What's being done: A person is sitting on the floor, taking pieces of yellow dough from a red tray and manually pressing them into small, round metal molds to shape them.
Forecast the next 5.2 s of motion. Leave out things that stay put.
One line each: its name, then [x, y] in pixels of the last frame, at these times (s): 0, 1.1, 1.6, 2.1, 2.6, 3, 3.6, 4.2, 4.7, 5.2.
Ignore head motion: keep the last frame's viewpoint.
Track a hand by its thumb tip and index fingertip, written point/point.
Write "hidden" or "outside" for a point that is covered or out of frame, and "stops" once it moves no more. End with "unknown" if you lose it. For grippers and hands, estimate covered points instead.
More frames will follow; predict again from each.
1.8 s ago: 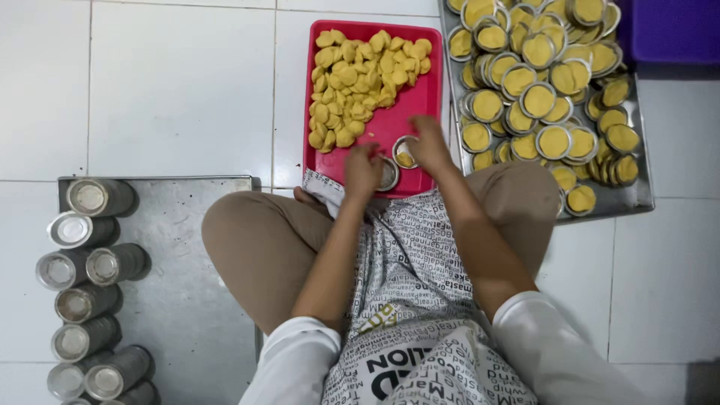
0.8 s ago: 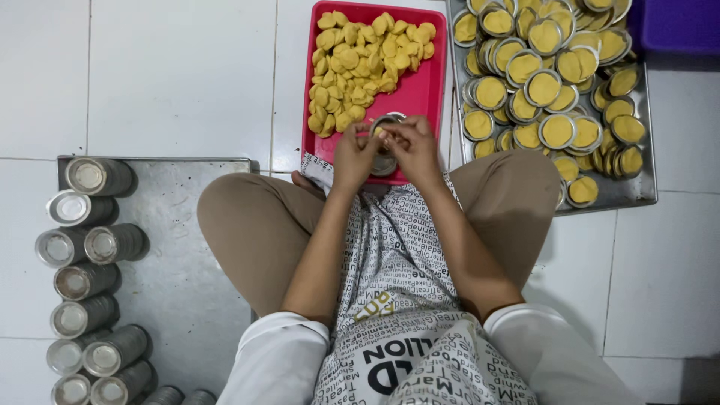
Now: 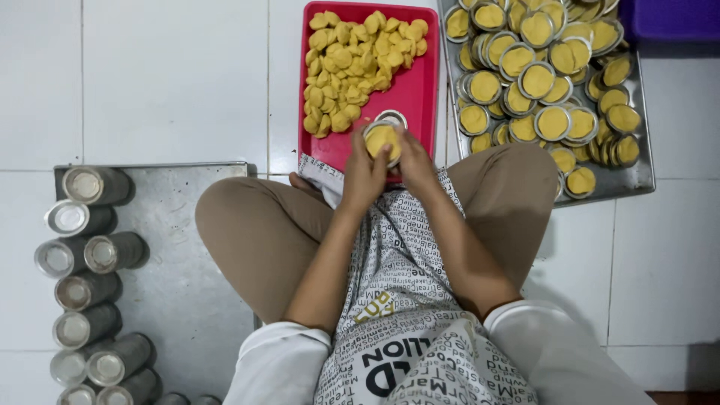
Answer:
small round metal mold: hidden [374, 109] [357, 96] [363, 113] [370, 126] [383, 131] [390, 135] [410, 130] [490, 85] [490, 85]
small round metal mold: hidden hidden hidden hidden hidden hidden hidden hidden [379, 156] [382, 127]
handful of yellow dough: hidden hidden [391, 75] [417, 119] [390, 136] [381, 132] [407, 161] [441, 131] [460, 113] [397, 138]
left hand: [391, 145]/[373, 124] [354, 114]/[345, 120] [356, 101]/[351, 100] [357, 112]/[359, 116] [380, 132]/[370, 127] [388, 129]/[377, 117] [402, 138]/[390, 110] [407, 138]/[403, 109] [369, 145]/[368, 139] [380, 128]/[366, 125]
right hand: [401, 125]/[382, 132] [396, 82]/[402, 71] [381, 112]/[386, 94] [426, 101]/[415, 106] [375, 144]/[389, 130] [381, 128]/[381, 131] [405, 120]/[387, 138] [422, 128]/[419, 129] [464, 99]/[465, 99] [382, 141]/[384, 122]

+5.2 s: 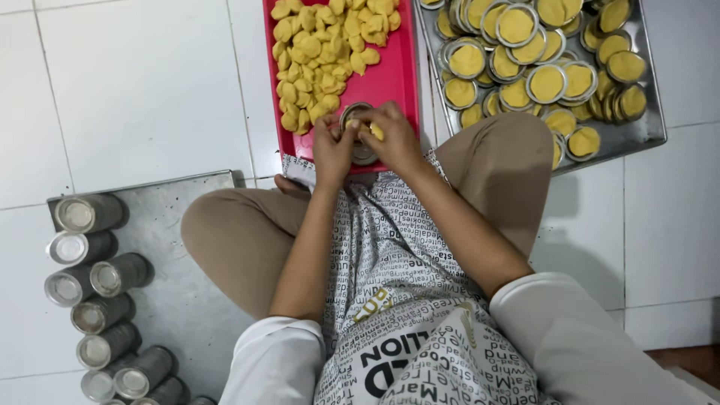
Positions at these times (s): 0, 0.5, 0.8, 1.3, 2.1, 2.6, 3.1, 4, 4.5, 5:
small round metal mold: [358, 121] [368, 132] [372, 140] [373, 135] [370, 133] [388, 115] [467, 48] [467, 48] [467, 48] hidden
small round metal mold: hidden hidden hidden hidden hidden [368, 145] [348, 124] [362, 123] [368, 132] [493, 38]
handful of yellow dough: [375, 132] [386, 152] hidden hidden hidden hidden [426, 90] [360, 123] [370, 132] hidden
left hand: [355, 123]/[341, 122] [375, 130]/[358, 111] [359, 125]/[369, 113] [376, 130]/[365, 109] [358, 125]/[353, 123] [361, 118]/[360, 106] [339, 122]/[336, 116] [359, 117]/[355, 108] [360, 119]/[364, 104] [328, 113]/[334, 108]
right hand: [360, 136]/[358, 116] [378, 116]/[366, 123] [374, 125]/[369, 126] [393, 109]/[369, 125] [371, 120]/[374, 131] [404, 108]/[400, 107] [422, 96]/[432, 78] [365, 121]/[362, 115] [368, 124]/[368, 126] [476, 43]/[476, 41]

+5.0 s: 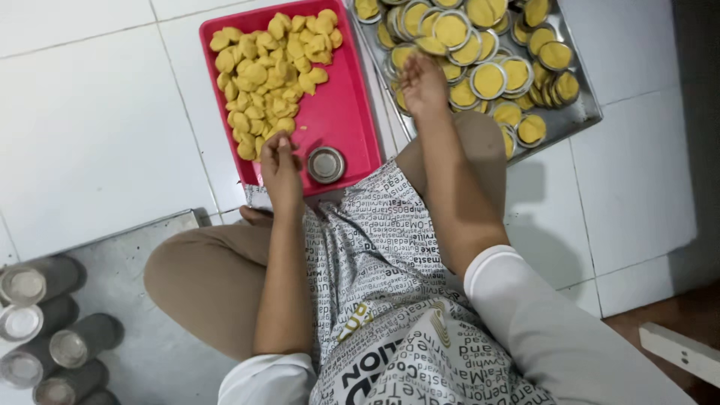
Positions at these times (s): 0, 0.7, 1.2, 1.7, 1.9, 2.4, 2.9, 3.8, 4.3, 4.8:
small round metal mold: [325, 165] [325, 165] [326, 166] [320, 160] [311, 147] [316, 155] [325, 155] [425, 45] stops
small round metal mold: hidden hidden hidden hidden hidden hidden hidden [325, 165] [305, 140] [312, 146]
handful of yellow dough: hidden [310, 79] [319, 106] [338, 127] [326, 149] [340, 172] [345, 149] [353, 117] [308, 142] [314, 148]
left hand: [281, 141]/[287, 134] [265, 137]/[267, 129] [319, 160]/[318, 145] [308, 154]/[302, 158] [314, 150]/[301, 154] [326, 154]/[308, 139] [333, 154]/[319, 134] [307, 161]/[307, 156] [306, 139]/[298, 141] [307, 140]/[300, 132]
right hand: [415, 54]/[414, 52] [303, 83]/[314, 65] [322, 104]/[327, 90] [339, 134]/[345, 118] [318, 160]/[314, 139] [327, 145]/[319, 146] [328, 135]/[325, 146] [349, 123]/[352, 108] [313, 161]/[305, 134] [326, 133]/[312, 136]

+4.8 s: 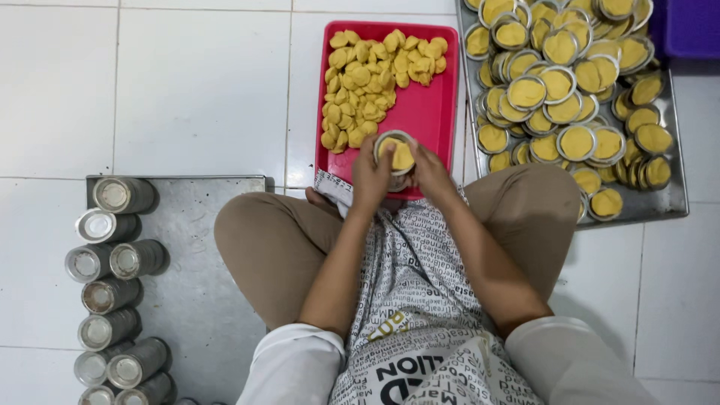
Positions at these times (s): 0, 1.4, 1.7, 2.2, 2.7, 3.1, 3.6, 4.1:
stack of metal molds: [136, 259] [136, 259] [136, 259] [136, 259] [141, 251] [154, 244] [140, 239] [151, 230]
left hand: [395, 145]/[389, 137] [352, 145]/[351, 134] [174, 212]/[174, 198] [155, 247]/[159, 245] [134, 243]/[135, 260] [155, 238]/[160, 242] [81, 252]/[123, 246] [69, 274]/[119, 268]
right hand: [413, 144]/[396, 144] [412, 120]/[412, 122] [254, 119]/[251, 122] [145, 217]/[150, 214] [141, 234]/[146, 230] [91, 261]/[139, 229] [117, 233]/[149, 221] [133, 219]/[161, 220]

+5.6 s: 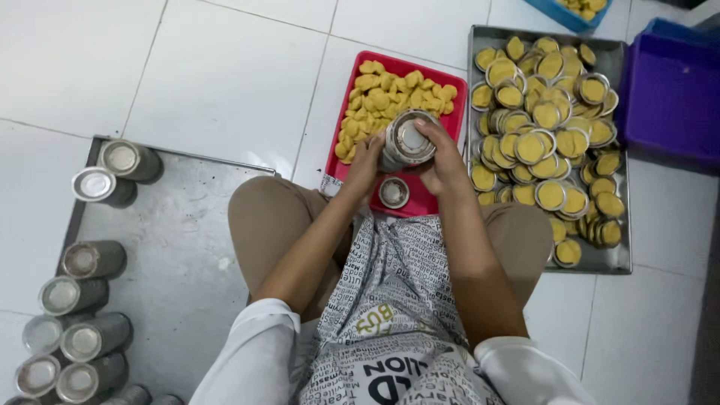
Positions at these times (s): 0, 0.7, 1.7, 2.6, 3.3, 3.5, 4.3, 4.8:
stack of metal molds: [412, 137] [410, 179] [412, 176] [414, 156] [422, 162] [422, 162] [412, 157] [431, 132]
stack of metal molds: [393, 156] [402, 192] [407, 192] [403, 192] [400, 198] stops
left hand: [390, 126]/[385, 130] [401, 161]/[386, 177] [393, 152]/[409, 151] [404, 186]/[402, 176] [395, 176]/[397, 174] [397, 187]/[400, 175] stops
right hand: [420, 125]/[417, 121] [419, 167]/[417, 166] [422, 164]/[423, 159] [423, 153]/[434, 153] [412, 177]/[398, 176] [410, 180]/[399, 179] [407, 155]/[424, 155] [388, 155]/[390, 144]

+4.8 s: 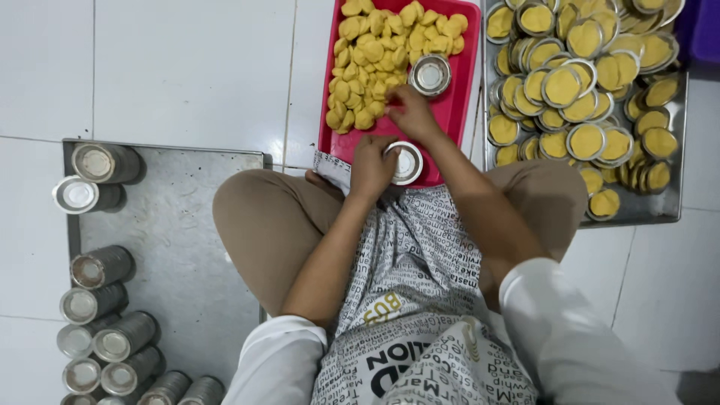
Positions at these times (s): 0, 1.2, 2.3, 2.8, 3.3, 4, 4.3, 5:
small round metal mold: [403, 162] [391, 138] [394, 144] [378, 145] [403, 152] [398, 146] [389, 138] [391, 141]
handful of yellow dough: hidden [432, 135] [403, 149] [411, 162] [402, 150] [413, 177] [407, 173] [423, 178]
left hand: [399, 149]/[397, 137] [379, 138]/[375, 141] [409, 151]/[396, 138] [393, 140]/[378, 139] [392, 146]/[400, 140] [399, 145]/[390, 127] [379, 138]/[372, 119] [398, 148]/[379, 117]
right hand: [384, 110]/[386, 96] [437, 135]/[436, 120] [396, 156]/[397, 138] [420, 164]/[428, 156] [392, 155]/[393, 150] [424, 141]/[400, 155] [402, 164]/[407, 164] [427, 163]/[418, 159]

